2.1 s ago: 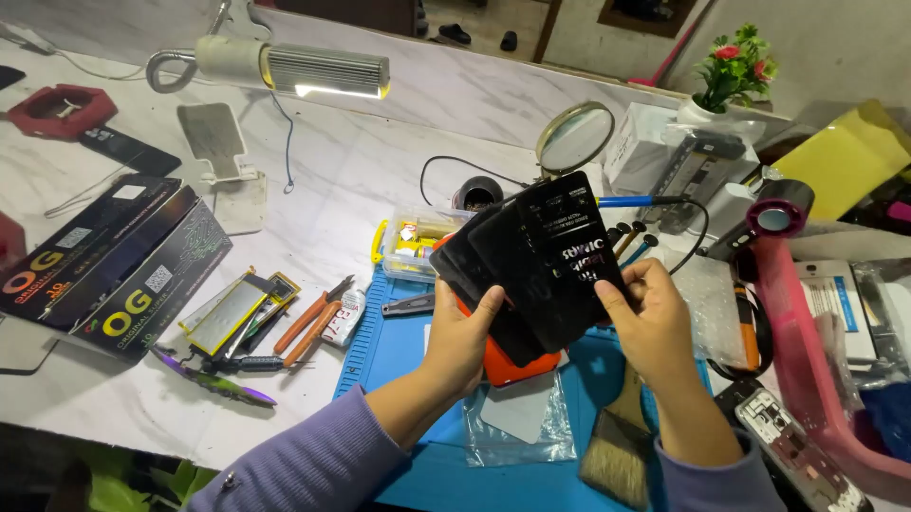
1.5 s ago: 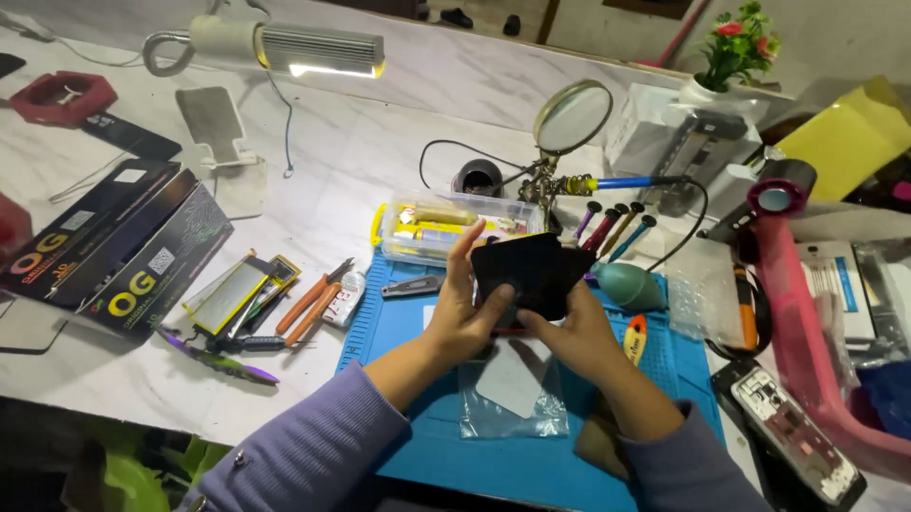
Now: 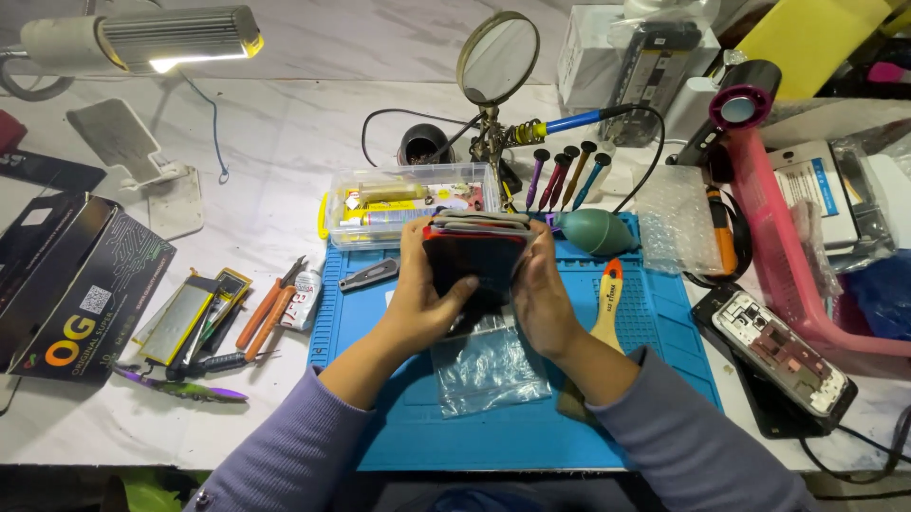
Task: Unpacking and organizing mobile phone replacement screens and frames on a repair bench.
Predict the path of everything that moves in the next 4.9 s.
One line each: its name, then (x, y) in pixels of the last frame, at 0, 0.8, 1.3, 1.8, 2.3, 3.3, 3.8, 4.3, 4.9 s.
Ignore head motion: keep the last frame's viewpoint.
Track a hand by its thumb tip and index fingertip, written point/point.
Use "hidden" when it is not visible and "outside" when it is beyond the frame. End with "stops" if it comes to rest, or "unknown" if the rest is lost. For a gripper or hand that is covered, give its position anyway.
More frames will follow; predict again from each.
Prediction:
stack of screen protectors: (474, 265) (464, 247) (662, 151) (671, 158) (668, 149) (665, 164) (496, 252) (473, 273) (455, 283)
clear zip bag: (487, 364) (487, 364) (478, 327) (474, 334) (473, 327) (411, 200) (371, 206) (372, 210) (375, 186)
left hand: (474, 274)/(455, 222) (458, 269)/(459, 220) (490, 469)/(509, 409) (483, 423)/(499, 400) (490, 405)/(501, 390) (353, 234)/(345, 220) (414, 210)/(419, 188) (409, 200)/(410, 180) (419, 214)/(424, 206)
right hand: (544, 256)/(504, 228) (481, 282)/(493, 230) (668, 194)/(662, 149) (695, 199)/(651, 191) (683, 196)/(648, 181) (690, 201)/(646, 172) (512, 285)/(506, 230) (492, 304)/(488, 252) (484, 312)/(472, 259)

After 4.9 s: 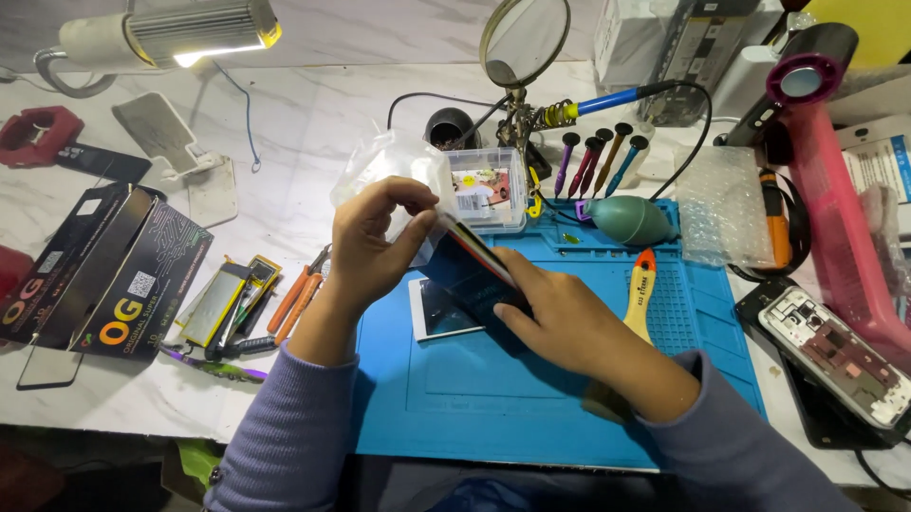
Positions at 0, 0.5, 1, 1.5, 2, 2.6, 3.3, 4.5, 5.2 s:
stack of screen protectors: (473, 276) (486, 288) (496, 296) (494, 281) (487, 265) (482, 251) (494, 244) (485, 245) (493, 231)
clear zip bag: (391, 178) (420, 184) (446, 170) (431, 170) (417, 172) (389, 159) (356, 159) (401, 140) (423, 140)
left hand: (434, 207)/(439, 198) (441, 214)/(439, 230) (471, 232)/(466, 253) (465, 228)/(470, 196) (439, 211)/(450, 193) (416, 200)/(421, 182) (421, 205)/(417, 196) (450, 229)/(462, 230) (527, 267)/(532, 272)
right hand: (501, 307)/(491, 251) (509, 314)/(492, 251) (502, 309)/(489, 250) (506, 305)/(500, 241) (506, 303)/(495, 242) (512, 282)/(507, 226) (508, 273)/(512, 209) (515, 284)/(505, 224) (515, 300)/(540, 215)

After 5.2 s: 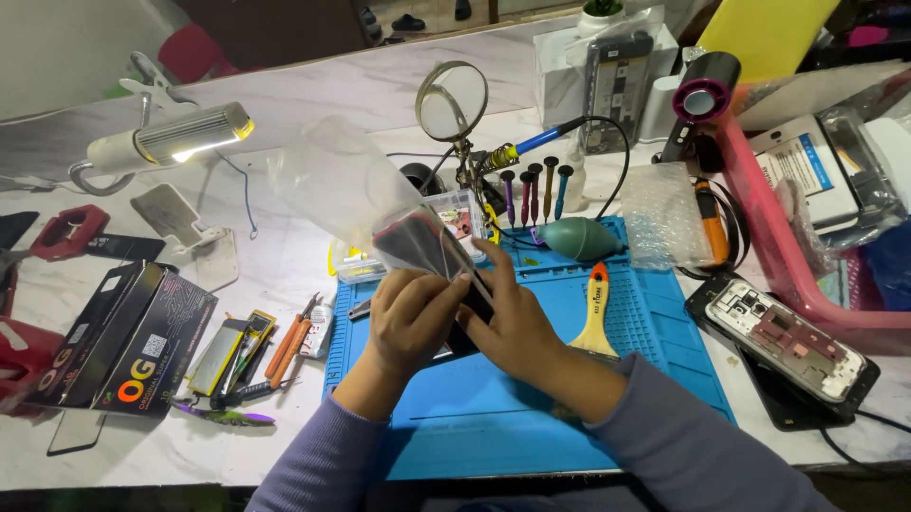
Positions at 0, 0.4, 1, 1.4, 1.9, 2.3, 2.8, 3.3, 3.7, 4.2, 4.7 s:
stack of screen protectors: (434, 259) (431, 261) (407, 278) (425, 266) (430, 248) (430, 256) (470, 309) (458, 307) (466, 321) (473, 335) (471, 324)
clear zip bag: (356, 192) (394, 173) (380, 232) (421, 252) (430, 248) (430, 256) (470, 309) (458, 307) (466, 321) (473, 324) (471, 315)
left hand: (457, 284)/(464, 288) (357, 266)/(316, 209) (381, 246)/(382, 231) (421, 260)/(429, 251) (441, 275)/(443, 255) (415, 277)/(459, 262) (446, 326)/(423, 304) (422, 292)/(423, 288) (397, 310)/(403, 317) (435, 288)/(431, 278) (417, 291)/(419, 295)
right hand: (462, 316)/(472, 240) (456, 299)/(466, 247) (437, 333)/(449, 264) (459, 306)/(462, 258) (453, 292)/(501, 220) (453, 285)/(445, 285) (505, 285)/(503, 289) (475, 288)/(474, 265) (524, 262)/(530, 267) (513, 270)/(528, 261) (526, 281)/(538, 257)

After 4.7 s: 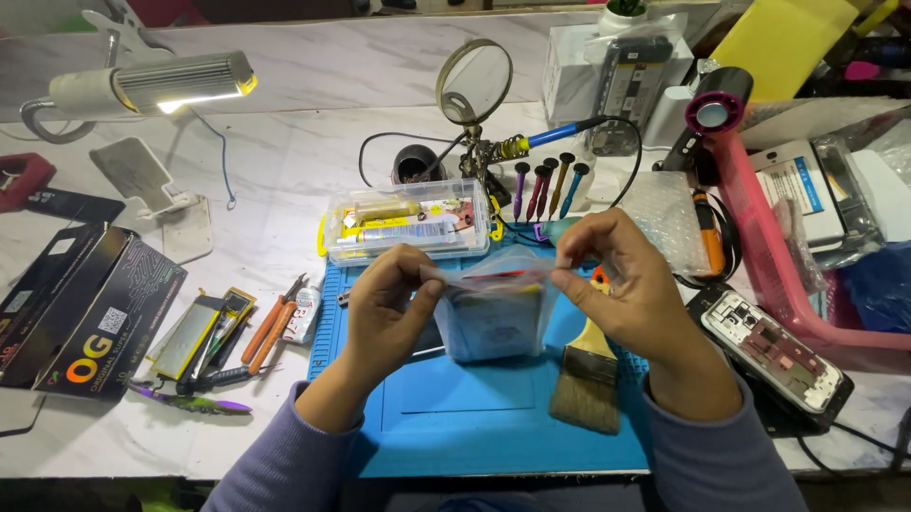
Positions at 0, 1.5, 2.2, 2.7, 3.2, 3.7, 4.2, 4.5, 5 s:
stack of screen protectors: (494, 317) (478, 333) (476, 341) (473, 332) (487, 330) (485, 335) (493, 323) (753, 271) outside
clear zip bag: (494, 307) (473, 327) (468, 339) (467, 328) (486, 321) (485, 327) (489, 317) (778, 269) outside
left hand: (439, 278)/(440, 282) (454, 308)/(436, 316) (474, 330)/(457, 331) (457, 312)/(440, 315) (441, 292)/(430, 297) (431, 320)/(424, 320) (423, 273)/(414, 286) (433, 284)/(432, 277) (453, 308)/(459, 284)
right hand: (553, 276)/(569, 252) (514, 306)/(524, 315) (502, 329)/(505, 335) (507, 310)/(515, 317) (517, 291)/(527, 302) (538, 301)/(553, 311) (501, 336)/(490, 268) (759, 305)/(863, 287) outside

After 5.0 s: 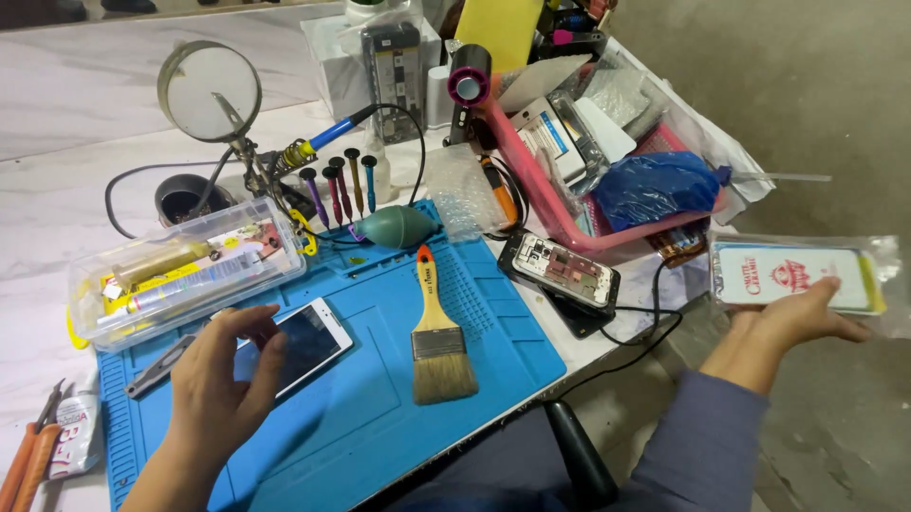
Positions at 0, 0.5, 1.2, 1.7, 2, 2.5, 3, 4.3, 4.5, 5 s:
stack of screen protectors: (791, 276) (693, 265) (697, 269) (699, 271) (822, 316) (653, 334) (643, 341) (745, 315) (839, 304) (720, 306)
clear zip bag: (801, 276) (699, 268) (703, 271) (706, 274) (832, 315) (654, 329) (645, 336) (755, 306) (847, 298) (729, 298)
black power cable: (655, 313) (655, 313) (655, 313) (655, 313) (655, 313) hidden hidden (655, 287) (751, 270) (619, 364)
left hand: (277, 338)/(273, 311) (293, 334)/(299, 327) (291, 338)/(295, 327) (295, 337)/(302, 330) (298, 339)/(303, 330) (306, 350)/(308, 340) (312, 358)/(316, 348) (314, 363)/(318, 357) stops
right hand: (835, 285)/(860, 341) (704, 250)/(758, 249) (834, 244)/outside (704, 279)/(716, 280) (808, 332)/(847, 348) (660, 324)/(688, 292) (656, 327)/(681, 307) (764, 309)/(789, 288) (861, 314)/(908, 315) (739, 301)/(749, 293)

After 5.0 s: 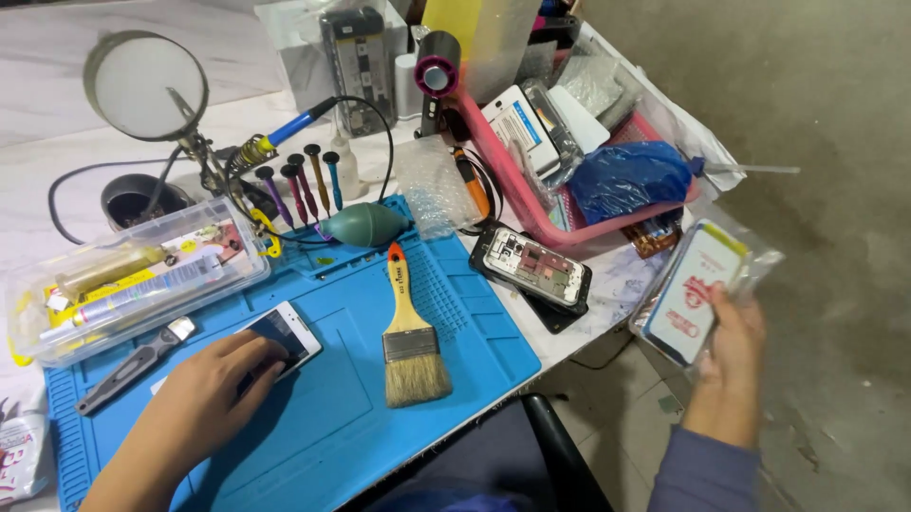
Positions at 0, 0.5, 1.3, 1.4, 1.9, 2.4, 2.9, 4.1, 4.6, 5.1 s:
stack of screen protectors: (693, 294) (660, 288) (680, 240) stops
clear zip bag: (702, 286) (667, 281) (698, 240) stops
white phone-shaped card: (579, 118) (579, 118) (579, 118) (579, 118) (542, 120) (539, 113) (552, 89) (586, 37) (446, 219) (446, 219)
light blue phone case: hidden hidden hidden hidden hidden hidden (525, 144) (528, 81) (325, 262) (325, 262)
bubble wrap pouch: hidden hidden hidden hidden (576, 84) (570, 84) (584, 54) hidden (404, 149) (357, 259)
whitish bubble wrap sleeve: hidden hidden hidden hidden hidden hidden hidden hidden (464, 91) (421, 160)
bundle of packaged phone parts: (530, 131) (530, 131) (530, 131) (527, 128) (504, 115) stops
left hand: (278, 371)/(283, 363) (283, 371)/(289, 365) (276, 369)/(277, 367) (274, 370)/(273, 368) (278, 365)/(280, 362) (277, 364)/(275, 365) (275, 366)/(277, 363) (258, 366)/(255, 362) (270, 368)/(278, 354) (281, 372)/(284, 360)
right hand: (711, 289)/(721, 281) (680, 285)/(712, 269) (592, 95)/(597, 83) (573, 125)/(578, 133) (546, 139)/(579, 112) (558, 140)/(563, 131) (568, 113)/(583, 110) (595, 35)/(624, 32) (466, 160)/(459, 133) (462, 186)/(462, 162)

